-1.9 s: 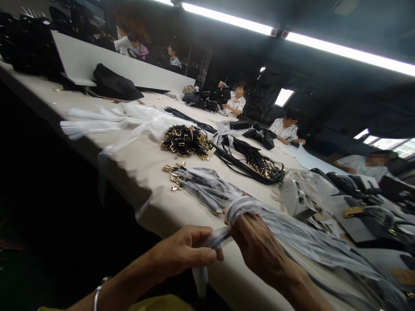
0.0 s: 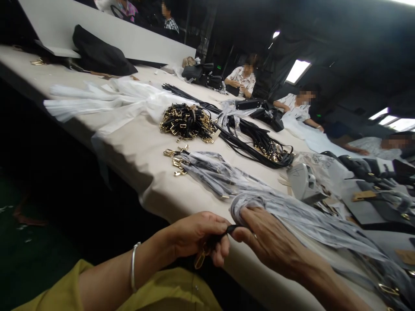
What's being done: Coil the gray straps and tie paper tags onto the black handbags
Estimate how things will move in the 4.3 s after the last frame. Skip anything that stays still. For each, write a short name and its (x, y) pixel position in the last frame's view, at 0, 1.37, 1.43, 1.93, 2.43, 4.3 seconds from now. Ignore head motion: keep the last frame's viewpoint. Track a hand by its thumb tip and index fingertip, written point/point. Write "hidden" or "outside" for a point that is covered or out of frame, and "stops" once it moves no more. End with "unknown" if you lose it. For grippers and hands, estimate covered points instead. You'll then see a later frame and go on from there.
gray strap in translucent sleeve with gold clasps: (243, 206) (262, 261) (264, 260) (270, 222) (148, 222) (159, 259)
left hand: (230, 225)/(237, 240) (257, 272)/(255, 253) (258, 275)/(257, 253) (235, 226)/(243, 226) outside (125, 244)/(145, 226)
right hand: (238, 228)/(246, 235) (275, 259)/(266, 289) (278, 265)/(269, 287) (275, 227)/(268, 231) (184, 239)/(175, 238) (221, 292)/(204, 264)

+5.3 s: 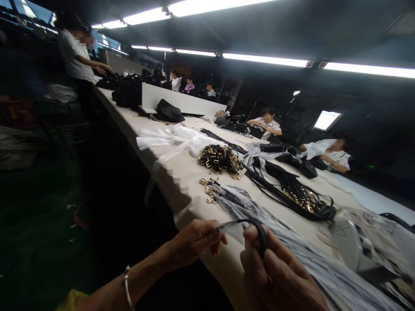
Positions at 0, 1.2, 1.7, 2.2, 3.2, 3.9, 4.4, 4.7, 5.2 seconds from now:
gray strap in translucent sleeve with gold clasps: (250, 226) (209, 277) (238, 216) (236, 260) (234, 258) (238, 212) (255, 291) outside (287, 309)
left hand: (221, 231)/(222, 249) (194, 243)/(192, 242) (218, 272)/(220, 266) (214, 258)/(211, 267) (196, 237)/(201, 250) (215, 257)/(219, 278) (241, 292)/(236, 286) outside/(280, 305) outside
right hand: (267, 258)/(251, 229) outside (231, 228)/(224, 223) (254, 265)/(233, 282) (252, 252)/(244, 302) (231, 229)/(230, 229) outside outside outside

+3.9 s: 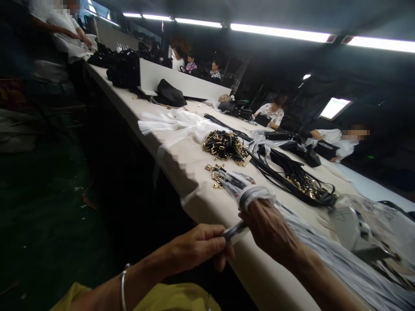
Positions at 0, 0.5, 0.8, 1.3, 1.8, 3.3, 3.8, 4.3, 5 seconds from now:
gray strap in translucent sleeve with gold clasps: (252, 198) (267, 269) (307, 298) (292, 283) (294, 255) hidden hidden hidden (307, 248)
brown and white paper band: hidden hidden hidden hidden hidden hidden hidden (374, 251) (324, 282)
left hand: (231, 240)/(233, 258) (254, 270)/(249, 264) (305, 295)/(289, 281) (291, 300)/(292, 292) (293, 268)/(290, 262) unknown
right hand: (244, 214)/(243, 214) (265, 290)/(275, 310) (325, 304)/outside outside (303, 277)/(295, 249) (329, 213)/(327, 215) (317, 210)/(321, 212) (381, 252)/(364, 247) (346, 300)/(340, 304)

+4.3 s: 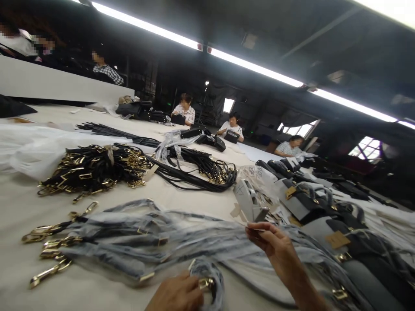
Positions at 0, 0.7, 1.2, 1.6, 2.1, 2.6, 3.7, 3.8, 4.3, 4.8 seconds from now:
gray strap in translucent sleeve with gold clasps: hidden outside outside outside outside (197, 310) outside (212, 309) (214, 286) (217, 266)
brown and white paper band: (257, 229) outside outside outside outside outside outside (200, 303) (201, 276) (201, 254)
right hand: (260, 229)/(252, 227) outside outside outside outside outside outside (251, 244)/(250, 240) (261, 200)/(261, 203) (267, 215)/(269, 222)

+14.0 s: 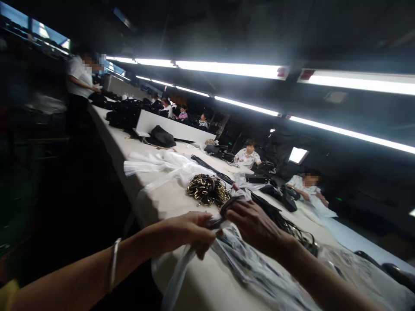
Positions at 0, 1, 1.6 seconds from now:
gray strap in translucent sleeve with gold clasps: (224, 214) (293, 284) (335, 292)
right hand: (232, 218)/(226, 226) outside (360, 284)/(306, 260)

